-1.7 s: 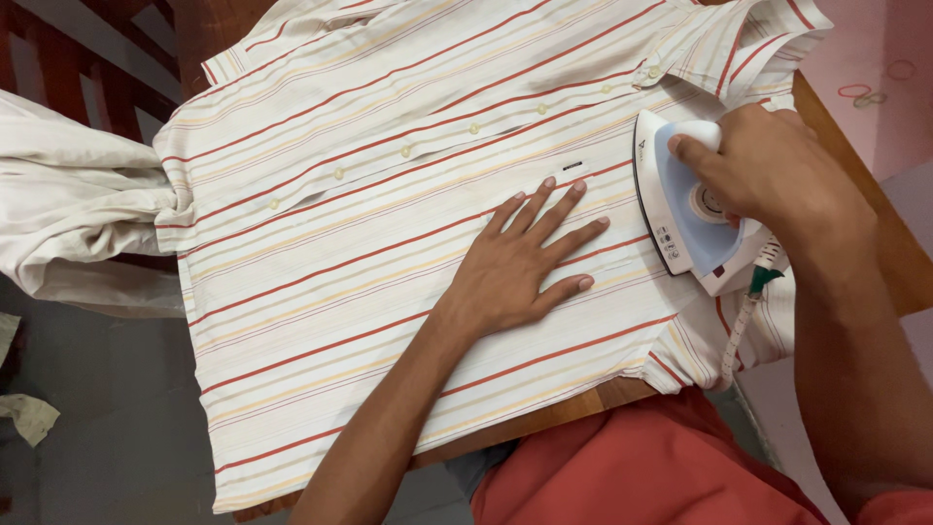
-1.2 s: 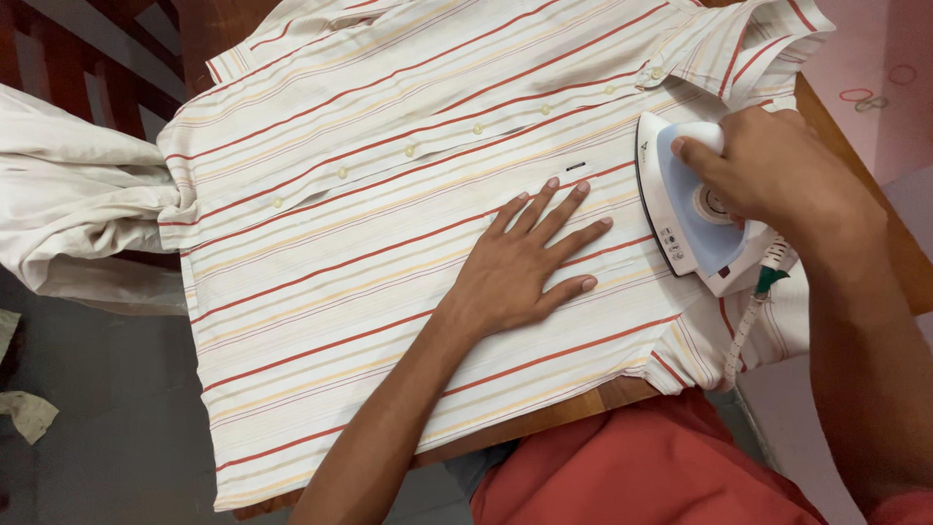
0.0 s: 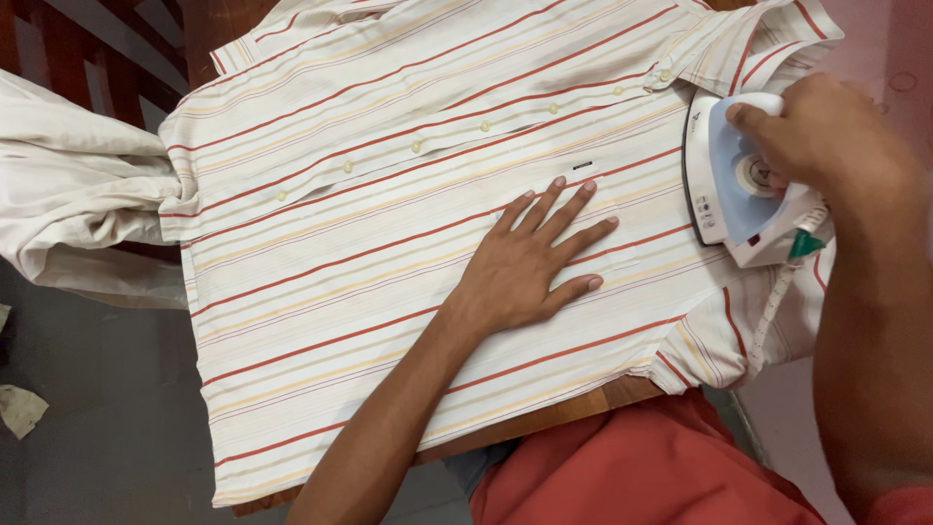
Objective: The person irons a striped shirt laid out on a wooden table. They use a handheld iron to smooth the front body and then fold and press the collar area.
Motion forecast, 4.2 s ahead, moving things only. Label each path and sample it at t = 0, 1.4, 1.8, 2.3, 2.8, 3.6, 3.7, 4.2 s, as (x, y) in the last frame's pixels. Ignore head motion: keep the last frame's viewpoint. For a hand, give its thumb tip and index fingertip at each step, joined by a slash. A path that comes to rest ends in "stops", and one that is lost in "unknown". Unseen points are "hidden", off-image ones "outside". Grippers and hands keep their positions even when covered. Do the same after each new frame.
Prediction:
white and blue clothes iron: (746, 175) (702, 225) (731, 214) (749, 168) (760, 152) (775, 167) (773, 177) (767, 188)
right hand: (737, 113)/(773, 149) (677, 181)/(721, 196) (706, 168)/(759, 198) (732, 119)/(780, 130) (746, 111)/(778, 110) (745, 172)/(747, 123) (755, 196)/(744, 136) (743, 187)/(758, 149)

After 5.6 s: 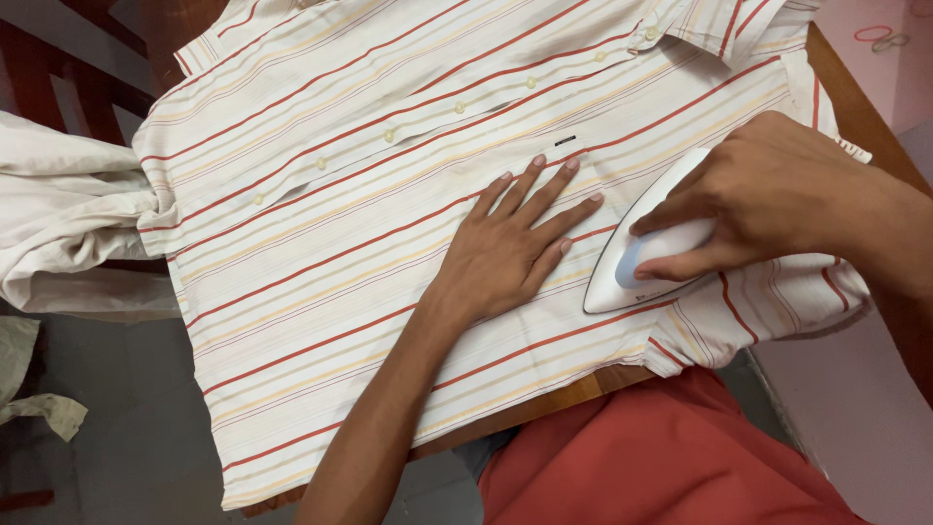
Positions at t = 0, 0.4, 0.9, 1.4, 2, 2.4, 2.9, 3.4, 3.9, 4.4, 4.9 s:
white and blue clothes iron: (671, 236) (667, 265) (668, 276) (667, 271) (675, 273) (682, 244) (684, 232) (686, 224) (714, 207) (725, 165) (737, 142)
left hand: (571, 243)/(598, 197) (573, 245)/(594, 194) (574, 246)/(595, 192) (571, 245)/(594, 190) (572, 244)/(595, 189) (571, 244)/(594, 190) (573, 243)/(593, 188) (569, 244)/(575, 179) stops
right hand: (654, 279)/(648, 226) (652, 316)/(642, 258) (651, 336)/(639, 276) (648, 323)/(639, 263) (659, 329)/(646, 265) (663, 283)/(662, 225) (673, 257)/(666, 206) (664, 251)/(667, 195) (688, 219)/(704, 163) (692, 168)/(720, 114) (691, 117)/(744, 70)

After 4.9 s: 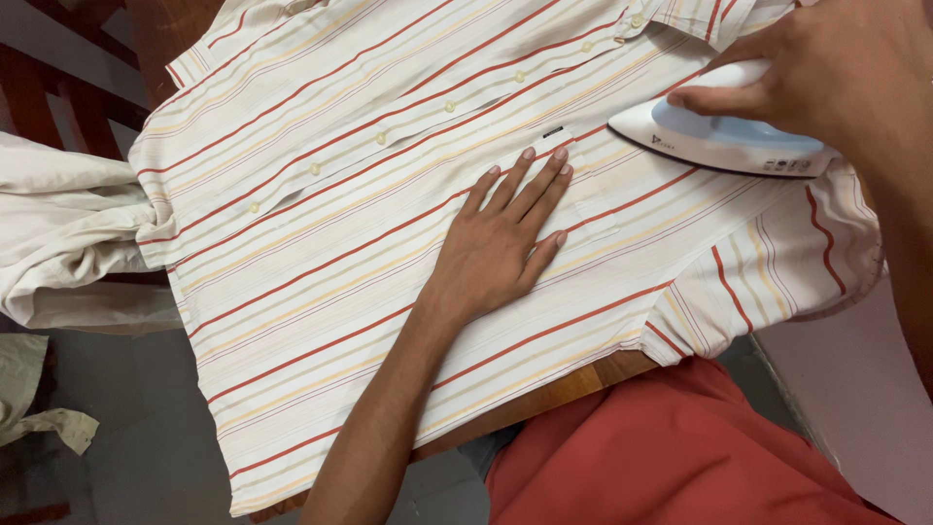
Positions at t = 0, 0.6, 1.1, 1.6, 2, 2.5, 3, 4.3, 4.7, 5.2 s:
white and blue clothes iron: (726, 125) (741, 99) (733, 99) (753, 94) (780, 86) (797, 87) (829, 87) (843, 119) (848, 129) (840, 94)
left hand: (564, 235)/(565, 171) (562, 235)/(565, 170) (521, 193)/(475, 134) (511, 189)/(479, 132) stops
right hand: (678, 102)/(730, 52) (706, 56)/(766, 27) (690, 86)/(743, 49) (706, 75)/(768, 39) (734, 51)/(794, 1) (756, 56)/(811, 24) (790, 66)/(842, 43) (792, 77)/(830, 65) (791, 76)/(829, 65) (798, 70)/(833, 61)

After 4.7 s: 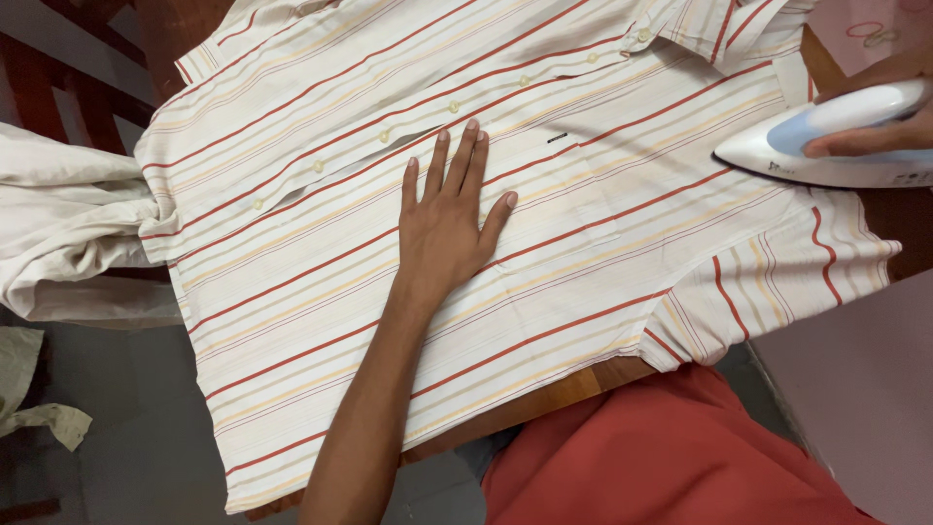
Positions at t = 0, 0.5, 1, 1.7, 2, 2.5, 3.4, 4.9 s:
white and blue clothes iron: (843, 140) (835, 106) (838, 82) (627, 142) (582, 153) (571, 152) (687, 101) (731, 85)
left hand: (513, 195)/(481, 134) (511, 196)/(481, 134) (511, 196)/(479, 135) (522, 210)/(483, 144) (521, 211)/(440, 131) stops
right hand: (788, 88)/(825, 78) (794, 82)/(829, 73) (776, 73)/(811, 65) (583, 121)/(637, 95) (533, 138)/(579, 110) (523, 129)/(561, 91) (644, 68)/(699, 59) (687, 42)/(743, 34)

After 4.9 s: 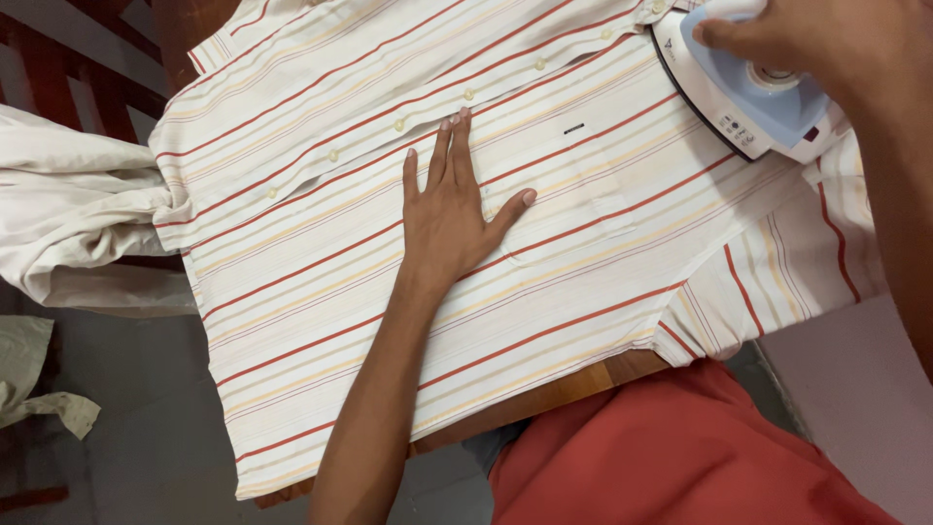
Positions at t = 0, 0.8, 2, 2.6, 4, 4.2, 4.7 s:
white and blue clothes iron: (749, 82) (750, 74) (741, 75) (745, 60) (399, 222) (343, 242) (300, 257)
left hand: (535, 195)/(458, 116) (530, 193)/(455, 115) (316, 248)/(278, 205) (265, 249)/(228, 219) (206, 247)/(215, 221) (211, 253)/(204, 220) (211, 273)/(196, 223)
right hand: (706, 37)/(763, 30) (695, 32)/(744, 9) (690, 23)/(721, 19) (700, 14)/(726, 6) (341, 222)/(378, 172) (285, 249)/(308, 197) (242, 268)/(250, 220)

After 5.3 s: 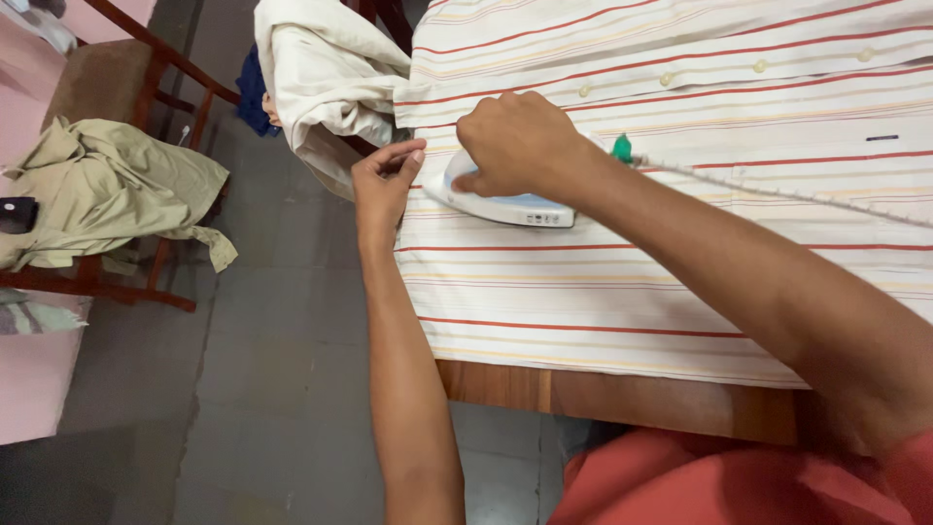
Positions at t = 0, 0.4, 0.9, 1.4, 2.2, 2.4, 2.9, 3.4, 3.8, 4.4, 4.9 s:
white and blue clothes iron: (504, 187) (497, 209) (486, 223) (487, 243) (489, 298) (488, 285) (509, 230) (519, 184) (538, 171) (624, 169) (630, 204)
left hand: (423, 154)/(422, 142) (421, 151)/(419, 139) (421, 150)/(418, 138) (422, 153)/(422, 138) (417, 168)/(420, 143) (416, 167)/(419, 144) (416, 159)/(417, 136) (417, 154)/(419, 136) (424, 153)/(417, 131) (426, 152)/(419, 132) (471, 156)/(418, 130)
right hand: (462, 190)/(490, 152) (456, 227)/(472, 187) (443, 240)/(471, 204) (436, 255)/(464, 224) (446, 335)/(474, 297) (443, 318)/(473, 277) (452, 243)/(489, 213) (468, 184)/(503, 151) (482, 156)/(525, 130) (573, 148)/(629, 135) (581, 213)/(601, 171)

